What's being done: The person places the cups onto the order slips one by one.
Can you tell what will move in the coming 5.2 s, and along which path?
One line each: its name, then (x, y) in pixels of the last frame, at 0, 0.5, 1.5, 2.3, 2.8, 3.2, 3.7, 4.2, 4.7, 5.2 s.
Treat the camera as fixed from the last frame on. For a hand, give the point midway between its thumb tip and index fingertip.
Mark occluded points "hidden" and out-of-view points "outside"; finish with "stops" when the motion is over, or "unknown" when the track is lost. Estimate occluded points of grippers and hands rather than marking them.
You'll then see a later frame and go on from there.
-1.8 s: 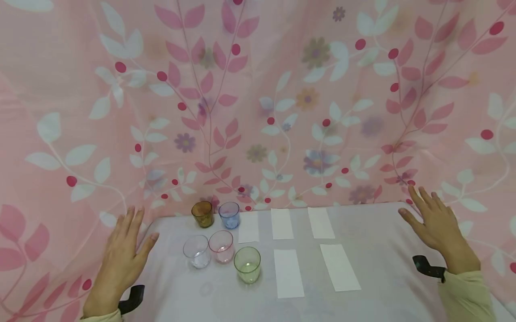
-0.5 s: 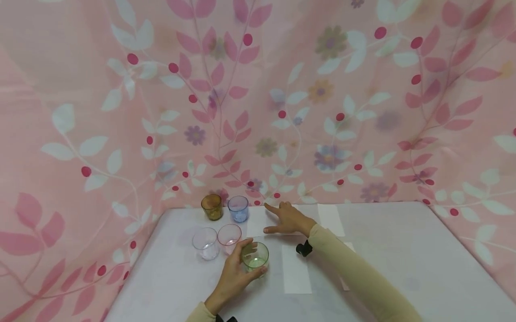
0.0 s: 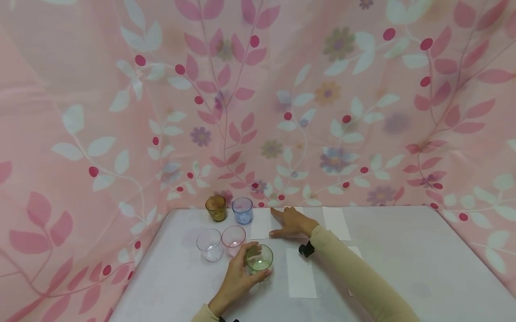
green glass cup: (260, 260) (260, 261) (248, 241) (243, 199) (251, 200) (257, 206) (261, 210) (262, 213) stops
left hand: (264, 258) (263, 260) (250, 238) (244, 196) (253, 198) (257, 204) (263, 209) stops

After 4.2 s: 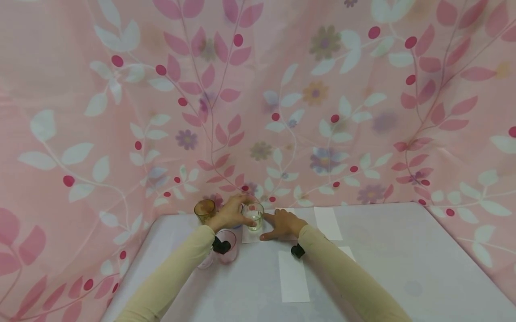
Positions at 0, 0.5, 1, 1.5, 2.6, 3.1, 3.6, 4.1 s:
left hand: (254, 214) (251, 215) (250, 215) (238, 212) (197, 250) stops
right hand: (259, 228) (258, 227) (259, 227) (259, 227) (259, 229) (259, 228) (259, 228) (277, 218)

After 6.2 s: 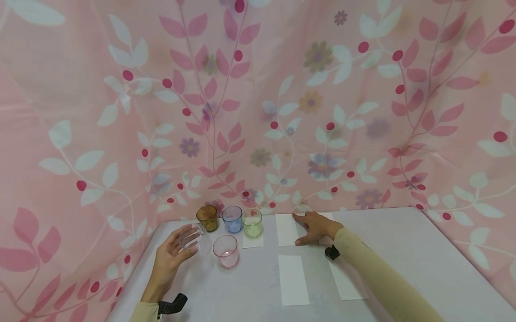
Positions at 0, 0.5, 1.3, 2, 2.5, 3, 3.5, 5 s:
clear glass cup: (195, 241) (212, 218) (247, 202) (283, 203) (290, 210) (290, 222) stops
left hand: (190, 238) (208, 216) (244, 199) (282, 200) (290, 206) (290, 215) (288, 217) (285, 213)

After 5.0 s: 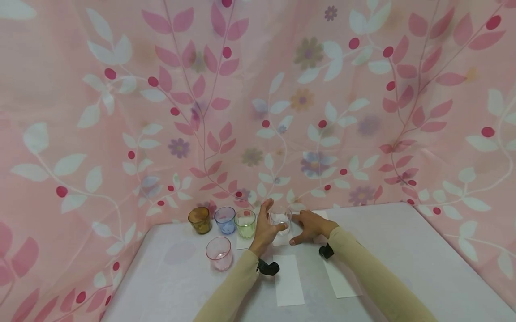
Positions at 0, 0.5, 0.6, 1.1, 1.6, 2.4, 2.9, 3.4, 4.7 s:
pink glass cup: (219, 253) (219, 253) (219, 253) (219, 253) (219, 253) (219, 252) (220, 253) (219, 252) (221, 234)
left hand: (278, 212) (276, 206) (275, 206) (252, 221) (226, 239) (222, 244) (220, 249) (220, 251) (218, 231)
right hand: (289, 232) (290, 232) (290, 233) (290, 234) (290, 234) (303, 223) (328, 226) stops

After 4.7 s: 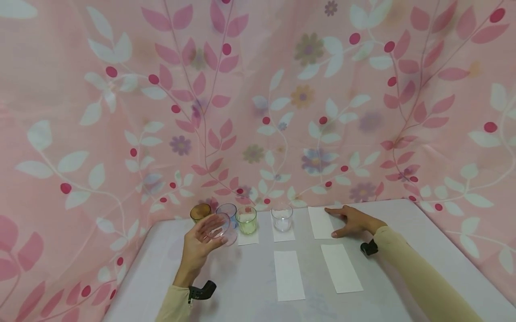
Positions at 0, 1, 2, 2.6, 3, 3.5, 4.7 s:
pink glass cup: (221, 230) (257, 209) (302, 203) (316, 213) (323, 214) stops
left hand: (219, 228) (258, 207) (302, 201) (319, 209) (327, 212) (323, 212) (323, 210)

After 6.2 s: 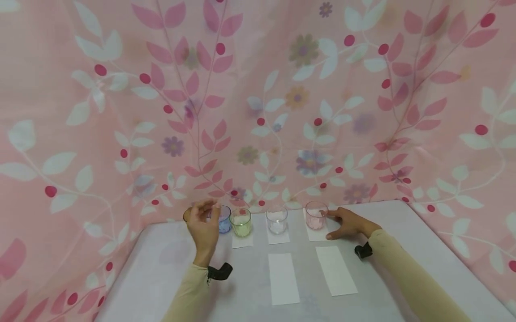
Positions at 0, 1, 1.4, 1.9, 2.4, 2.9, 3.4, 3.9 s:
amber glass cup: (189, 216) (194, 218) (195, 219) (194, 221) (200, 225) (218, 233) (260, 252) (270, 257)
left hand: (215, 203) (189, 217) (192, 218) (191, 219) (195, 223) (216, 231) (259, 251) (269, 256)
right hand: (326, 227) (326, 226) (328, 222) (334, 229) (336, 242) (311, 259) (294, 275) (291, 277)

